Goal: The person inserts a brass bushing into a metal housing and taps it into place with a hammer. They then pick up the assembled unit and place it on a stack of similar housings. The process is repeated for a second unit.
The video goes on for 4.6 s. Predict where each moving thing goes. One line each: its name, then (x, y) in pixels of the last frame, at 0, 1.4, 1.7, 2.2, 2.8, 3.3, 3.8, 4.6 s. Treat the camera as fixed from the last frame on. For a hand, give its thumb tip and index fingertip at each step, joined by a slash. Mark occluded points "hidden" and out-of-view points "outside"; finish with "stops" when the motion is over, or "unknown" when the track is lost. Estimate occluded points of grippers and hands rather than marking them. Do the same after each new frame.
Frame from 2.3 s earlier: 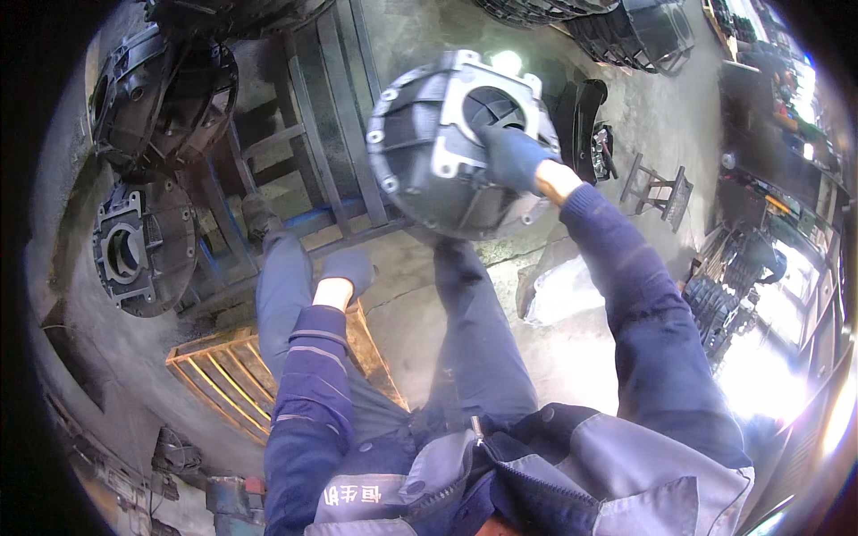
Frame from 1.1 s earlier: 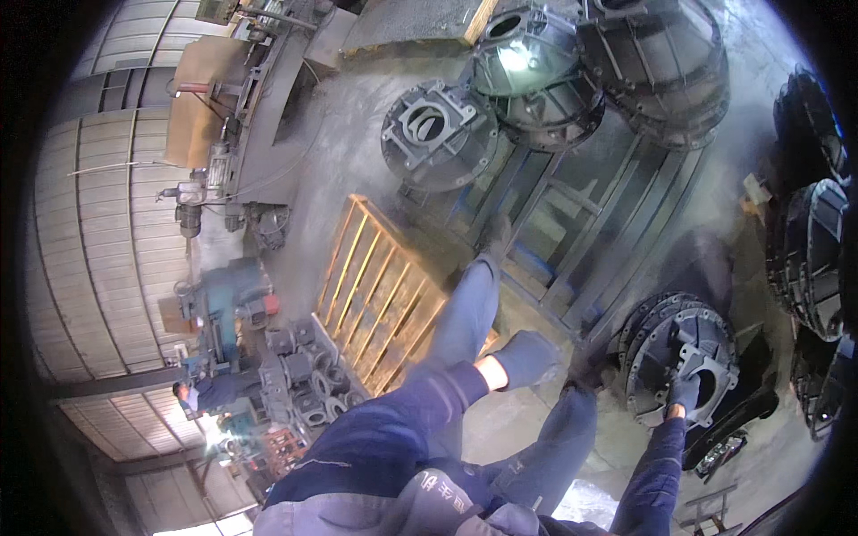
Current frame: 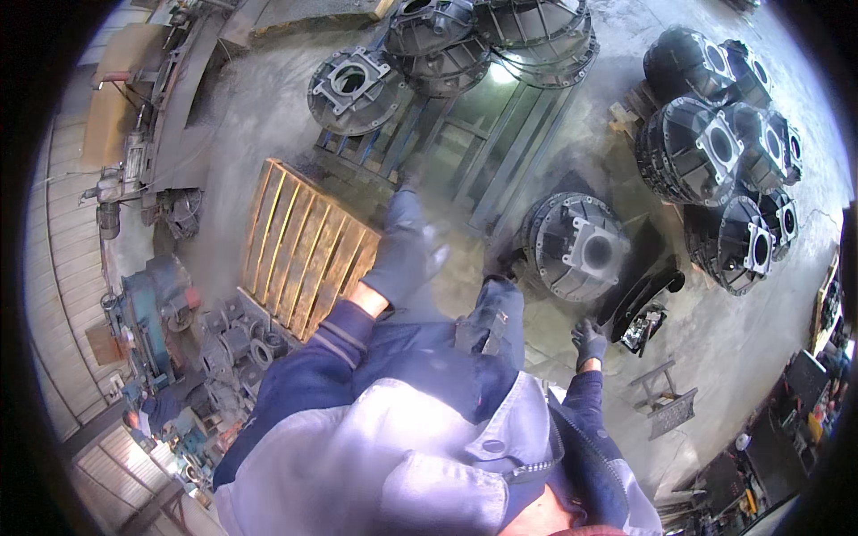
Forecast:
grey metal bell housing: (534, 19) (533, 5) (532, 9) (550, 44) (579, 302) (592, 281) (582, 246) (572, 226)
left hand: (443, 249)/(439, 234) (365, 241)/(360, 247) (362, 286)/(359, 294) (355, 251)/(352, 256) (323, 248)/(319, 247) (305, 238)/(301, 238) (277, 264)/(272, 261) (332, 275)/(329, 276)
right hand: (583, 318)/(582, 319) outside (482, 2)/(504, 9) (537, 25)/(558, 46) (605, 296)/(598, 304) (607, 283)/(599, 292) (575, 236)/(576, 254) (590, 140)/(598, 146)

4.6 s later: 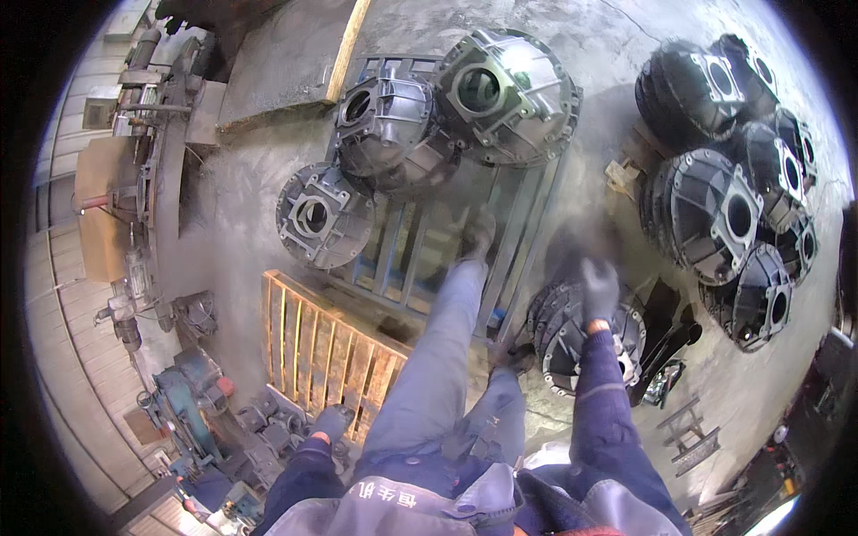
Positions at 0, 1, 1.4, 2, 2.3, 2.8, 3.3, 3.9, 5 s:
grey metal bell housing: (503, 96) (507, 92) (509, 95) (582, 237) (616, 345) (614, 381) (605, 358) stops
grey metal bell housing: hidden hidden hidden (510, 127) (510, 127) (510, 127) (510, 127) (510, 127) (505, 99)
left hand: (351, 418)/(348, 417) (350, 438)/(352, 444) (369, 465)/(370, 465) (335, 433)/(335, 431) (336, 415)/(337, 415) (320, 413)/(322, 412) (311, 406)/(312, 405) (484, 332)/(487, 322) (529, 264)/(522, 268)
right hand: (586, 262)/(596, 260) (473, 72)/(469, 83) (478, 66)/(480, 88) (634, 211)/(618, 201) (642, 350)/(637, 343) (613, 380)/(619, 379) (586, 353)/(597, 359) (595, 359)/(603, 360) (472, 116)/(488, 102)

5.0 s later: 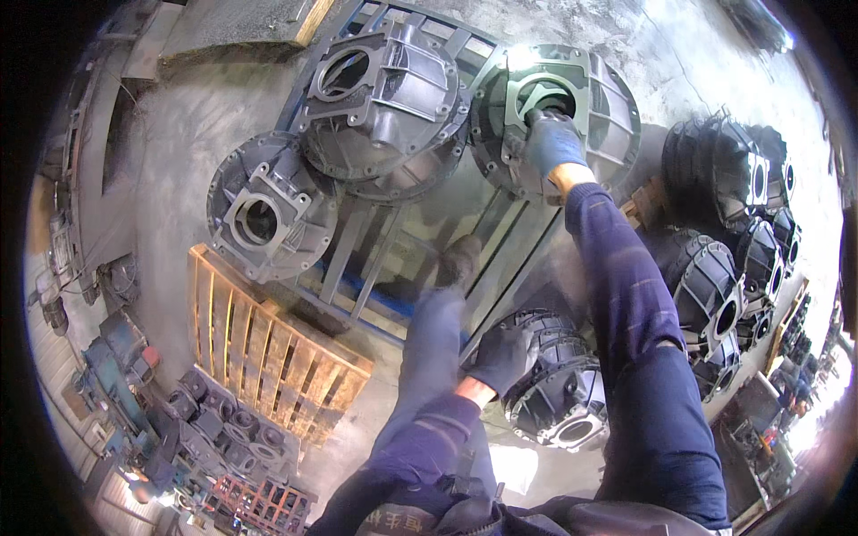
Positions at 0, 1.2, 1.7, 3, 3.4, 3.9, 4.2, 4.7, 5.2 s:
grey metal bell housing: (554, 123) (574, 460) (510, 496) (570, 513) (602, 497) (614, 499) (618, 486) (634, 447) (611, 411)
left hand: (537, 343)/(527, 343) (466, 412)/(462, 379) (366, 351)/(357, 323) (582, 517)/(582, 507) (598, 517)/(595, 511) (609, 529)/(605, 521) (626, 511)/(615, 505) (634, 467)/(628, 466) (619, 422)/(602, 419)
right hand: (511, 137)/(534, 123) (622, 479)/(602, 472) (530, 519)/(522, 508) (569, 524)/(569, 514) (609, 497)/(606, 488) (620, 495)/(613, 492) (631, 482)/(627, 477) (632, 451)/(637, 442) (615, 404)/(607, 397)

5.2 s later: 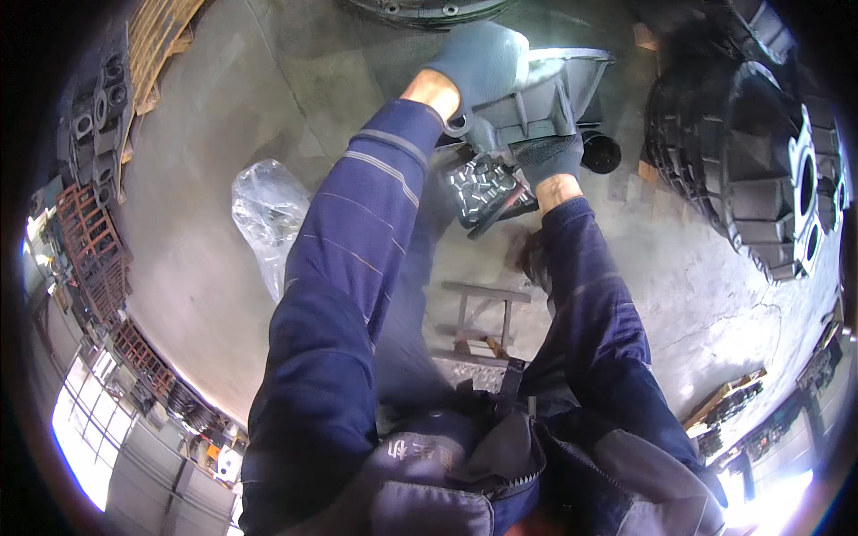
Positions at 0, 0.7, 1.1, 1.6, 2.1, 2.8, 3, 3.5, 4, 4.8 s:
grey metal bell housing: (539, 96) (514, 100) (511, 93) (510, 94) (487, 109) (498, 83) (498, 104) (488, 185) stops
small brass bushing: hidden hidden hidden hidden hidden hidden hidden (552, 193) (531, 192) (557, 185)
left hand: (559, 75)/(510, 66) (494, 51)/(476, 49) (425, 39)/(424, 41) (451, 23)/(436, 33) (429, 16)/(421, 26) (429, 31)/(420, 45) (450, 39)/(434, 39) (532, 195)/(547, 176) (508, 182)/(542, 177) (527, 190)/(539, 155)
right hand: (552, 114)/(537, 96) (567, 127)/(539, 114) (568, 123)/(538, 108) (563, 118)/(530, 98) (527, 171)/(532, 164) (511, 161)/(517, 159) (534, 148)/(545, 140) (547, 216)/(564, 176) (538, 209)/(551, 182) (542, 208)/(559, 178)

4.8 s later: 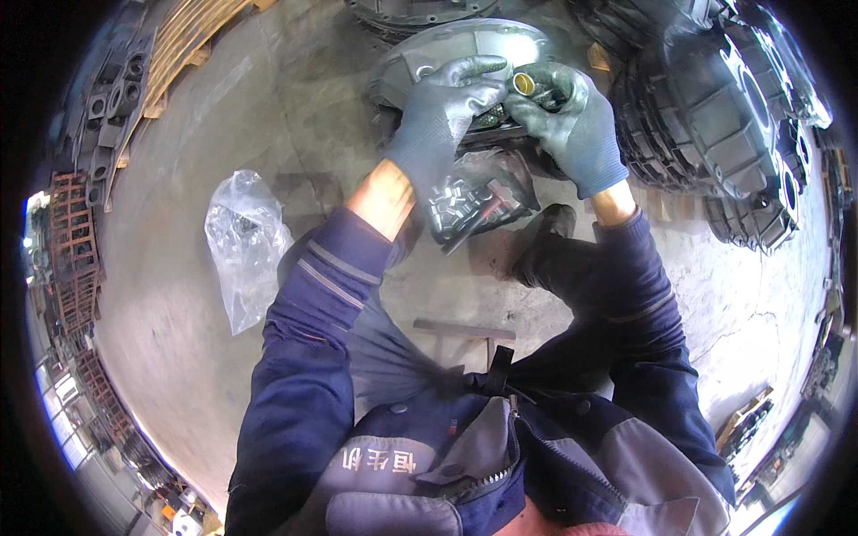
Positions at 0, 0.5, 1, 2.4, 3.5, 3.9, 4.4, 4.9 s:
grey metal bell housing: (460, 67) (460, 67) (460, 67) (457, 89) (440, 106) (456, 98) (467, 71) (461, 76)
small brass bushing: (523, 84) (503, 86) (504, 89) (586, 155) (561, 158) (579, 154) (487, 52) (429, 74)
left hand: (496, 86)/(503, 68) (487, 81)/(493, 68) (488, 86)/(493, 68) (393, 29)/(381, 30) (386, 27)/(381, 38) (391, 28)/(388, 42) (413, 33)/(409, 44) (418, 31)/(415, 46)
right hand: (513, 105)/(524, 80) (513, 109)/(511, 74) (518, 109)/(512, 78) (582, 157)/(589, 153) (567, 164)/(570, 160) (580, 156)/(584, 151) (501, 63)/(503, 41) (437, 73)/(460, 60)

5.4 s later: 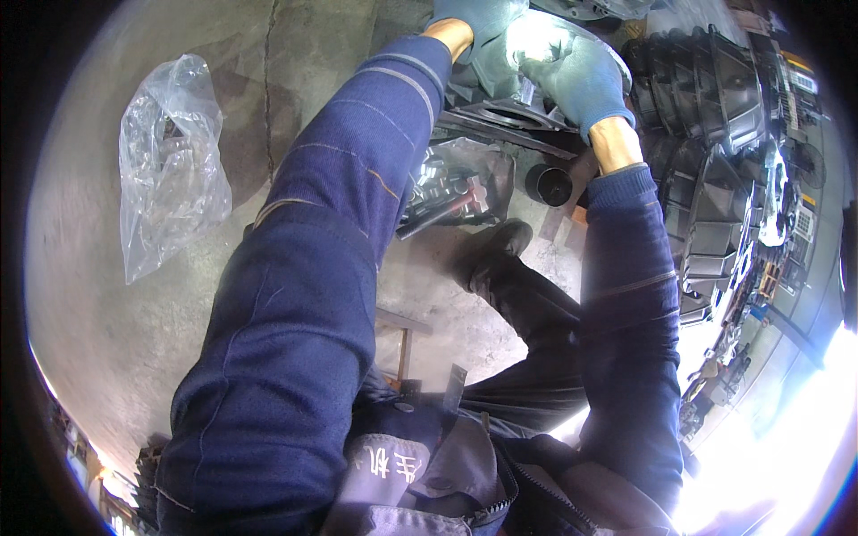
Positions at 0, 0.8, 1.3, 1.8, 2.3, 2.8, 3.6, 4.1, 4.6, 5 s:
grey metal bell housing: (530, 72) (538, 71) (531, 71) (539, 72) (538, 70) (533, 72) (526, 77) (478, 97) (530, 71) (540, 70)
red hammer with black grip: (454, 206) (454, 206) (446, 210) (483, 220) (627, 146) (602, 76) (578, 100) (428, 206) (419, 214) (419, 214)
left hand: outside/(495, 9) outside/(487, 6) outside outside/(477, 1) outside/(486, 1) outside/(488, 4) outside outside outside outside/(482, 3)
right hand: (522, 56)/(547, 52) (494, 171)/(503, 169) (420, 206)/(422, 214) (470, 222)/(467, 226) (586, 196)/(589, 191) (582, 138)/(595, 127) (559, 142)/(570, 141) (413, 229)/(409, 231) (442, 182)/(447, 175) (551, 149)/(560, 131)

